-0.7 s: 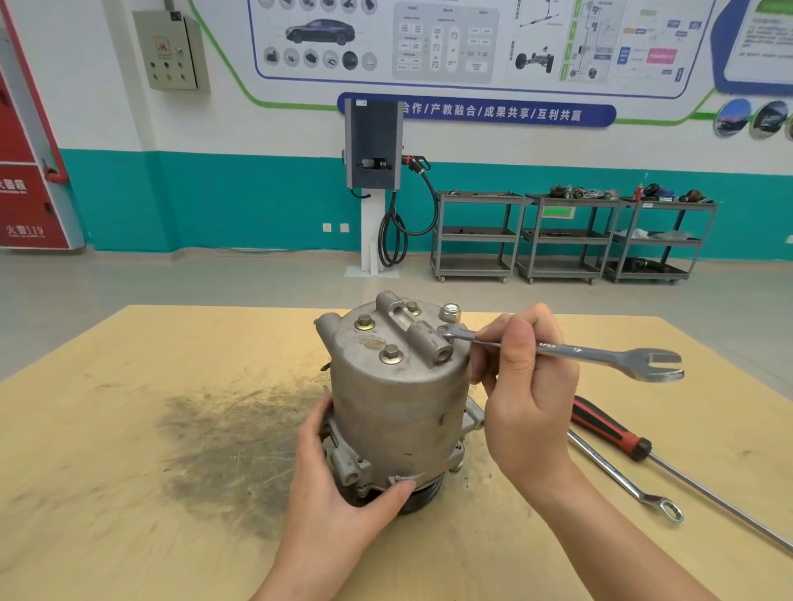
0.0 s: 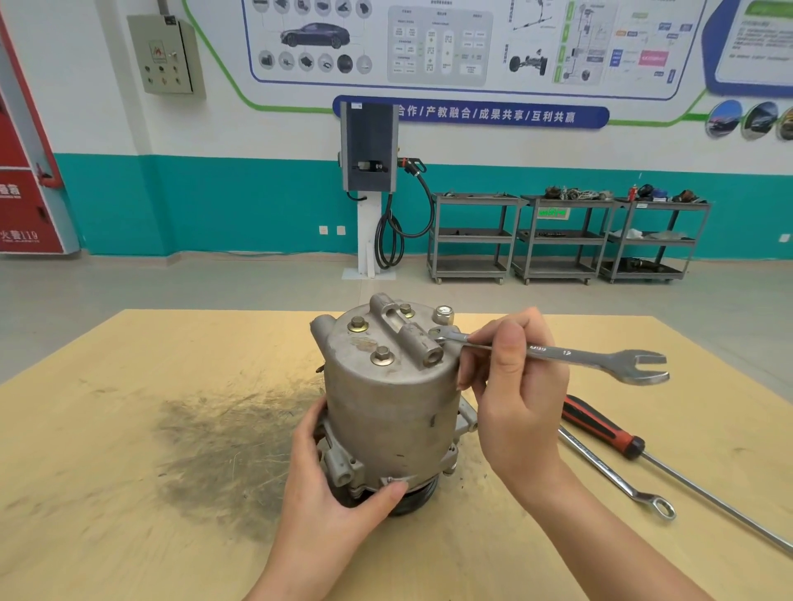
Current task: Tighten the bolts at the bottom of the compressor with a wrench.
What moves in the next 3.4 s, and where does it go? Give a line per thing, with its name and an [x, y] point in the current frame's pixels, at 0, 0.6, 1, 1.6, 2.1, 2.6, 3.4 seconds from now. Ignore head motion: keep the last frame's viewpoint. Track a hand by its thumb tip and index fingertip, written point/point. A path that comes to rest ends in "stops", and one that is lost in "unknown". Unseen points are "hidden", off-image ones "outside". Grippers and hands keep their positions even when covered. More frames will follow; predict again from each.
silver open-ended wrench: [553, 353] [545, 362] [550, 348] [545, 368] [577, 325] [564, 476] [521, 501]
left hand: [409, 502]/[329, 398] [413, 500]/[331, 398] [412, 500]/[330, 398] [412, 501]/[326, 398] [411, 503]/[326, 398] [409, 500]/[328, 397] [414, 501]/[312, 390]
right hand: [504, 316]/[476, 341] [500, 321]/[471, 344] [521, 313]/[478, 341] [501, 315]/[466, 342] [551, 284]/[502, 308] [534, 472]/[521, 459] [501, 358]/[494, 320]

